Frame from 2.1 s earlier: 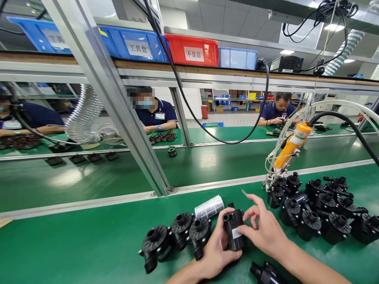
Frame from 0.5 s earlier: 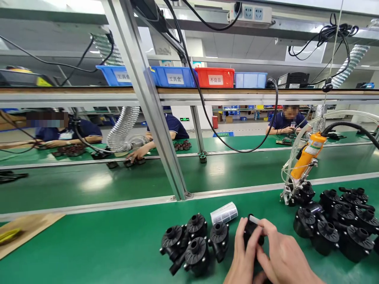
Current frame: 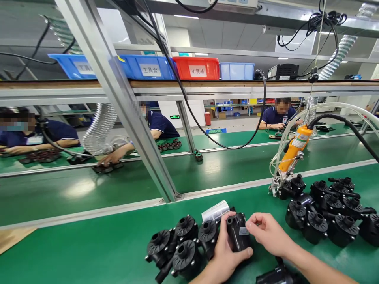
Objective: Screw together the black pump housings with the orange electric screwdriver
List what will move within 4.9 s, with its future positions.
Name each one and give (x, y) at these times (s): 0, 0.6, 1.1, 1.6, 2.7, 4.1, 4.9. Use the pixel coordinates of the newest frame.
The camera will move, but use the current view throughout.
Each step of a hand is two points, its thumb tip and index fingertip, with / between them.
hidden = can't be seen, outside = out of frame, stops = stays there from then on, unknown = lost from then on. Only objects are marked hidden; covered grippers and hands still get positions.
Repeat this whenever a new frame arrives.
black pump housing: (238, 233) (240, 235) (246, 234) (197, 232) stops
roll of silver labels: (216, 212) (216, 212) (216, 212) (216, 212) (229, 217) (231, 216) (232, 203)
small silver sticker: (243, 231) (243, 239) hidden hidden hidden hidden hidden
left hand: (251, 252)/(233, 216) (254, 260)/(239, 218) (255, 262)/(246, 223) unknown
right hand: (245, 221)/(250, 232) (244, 232)/(249, 240) (244, 250)/(244, 219) (230, 231)/(222, 218) (245, 220)/(244, 218) (244, 220)/(248, 192) (257, 204)/(261, 185)

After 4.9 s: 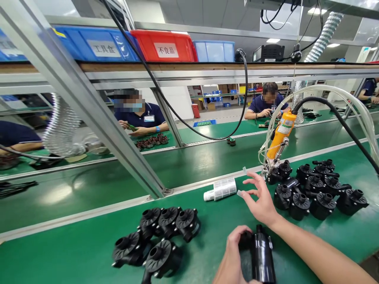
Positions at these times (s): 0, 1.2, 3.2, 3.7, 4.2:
black pump housing: (261, 256) (229, 224) (197, 236) stops
black pump housing: (282, 197) (282, 197) hidden (229, 222) (230, 222)
left hand: (257, 274)/(245, 231) (234, 231)/(224, 214) (209, 253)/(209, 212) (239, 237)/(224, 204) (241, 238)/(227, 204)
right hand: (244, 192)/(248, 175) (236, 224)/(233, 193) unknown

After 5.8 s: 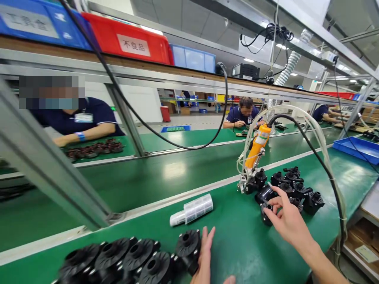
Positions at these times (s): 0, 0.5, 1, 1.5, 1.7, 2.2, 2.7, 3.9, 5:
black pump housing: (269, 213) (220, 272) (219, 263) (220, 263) (219, 263) (220, 265) (221, 271) (223, 276) (234, 283)
small silver sticker: hidden (221, 211) (224, 266) (222, 269) (222, 270) (222, 273) (226, 279) outside hidden
left hand: (227, 268)/(210, 227) outside/(216, 241) (238, 282)/(215, 243) (239, 279)/(216, 243) (240, 280)/(216, 243) outside/(215, 243) (235, 283)/(218, 249) (231, 283)/(220, 257) outside/(242, 245)
right hand: (268, 210)/(270, 189) (224, 223)/(224, 214) (221, 252)/(231, 264) (221, 256)/(226, 267) (221, 259)/(227, 271) (223, 256)/(222, 230) (233, 277)/(234, 268) (236, 280)/(234, 279) (240, 280)/(242, 283)

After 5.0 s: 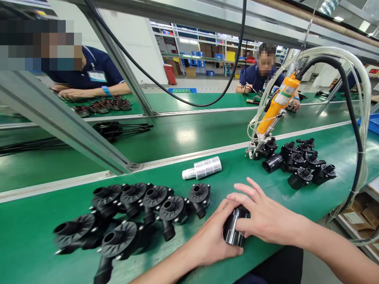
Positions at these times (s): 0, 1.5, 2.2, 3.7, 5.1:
black pump housing: (236, 226) (229, 217) (232, 220) (234, 223) (233, 226)
small silver sticker: hidden (220, 267) (248, 240) (235, 228) (237, 234)
left hand: (238, 254)/(245, 200) (241, 227)/(228, 196) (248, 238)/(229, 203) (251, 245)/(232, 203) (247, 248)/(237, 212)
right hand: (242, 225)/(243, 227) (227, 247)/(222, 249) (254, 240)/(252, 247) (245, 230)/(245, 228) (232, 235)/(239, 204)

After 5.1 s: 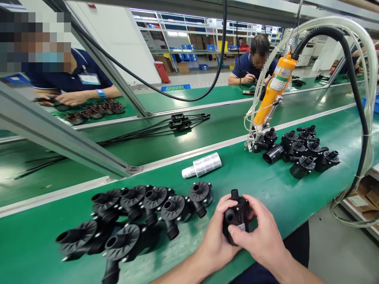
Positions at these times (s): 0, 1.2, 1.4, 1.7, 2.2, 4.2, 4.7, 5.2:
black pump housing: (236, 220) (237, 226) (235, 224) (237, 227) (237, 227) hidden (206, 216) (206, 216)
roll of silver labels: (203, 166) (203, 166) (203, 166) (203, 166) (203, 166) (203, 166) (197, 162) (196, 161)
left hand: (252, 240)/(238, 207) (252, 260)/(236, 207) stops
right hand: (236, 228)/(241, 198) (243, 229)/(237, 201) (247, 228)/(237, 206) (245, 228)/(238, 206) (246, 228)/(236, 208) (220, 164)/(219, 160) (204, 158)/(203, 152) (206, 155)/(206, 155)

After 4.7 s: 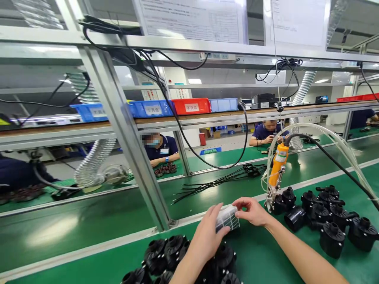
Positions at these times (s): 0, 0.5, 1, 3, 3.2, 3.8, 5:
black pump housing: (332, 239) (332, 239) (332, 239) (306, 253) (284, 274) (276, 261) (264, 275)
roll of silver labels: (227, 218) (227, 215) (229, 215) (234, 221) stops
left hand: (224, 227)/(224, 205) (224, 210)/(227, 210) (225, 209)/(228, 210) unknown
right hand: (232, 214)/(232, 207) (234, 210)/(234, 211) (236, 208)/(235, 209) (308, 235)/(318, 204) (291, 234)/(301, 203) (288, 260)/(297, 219) outside/(273, 233)

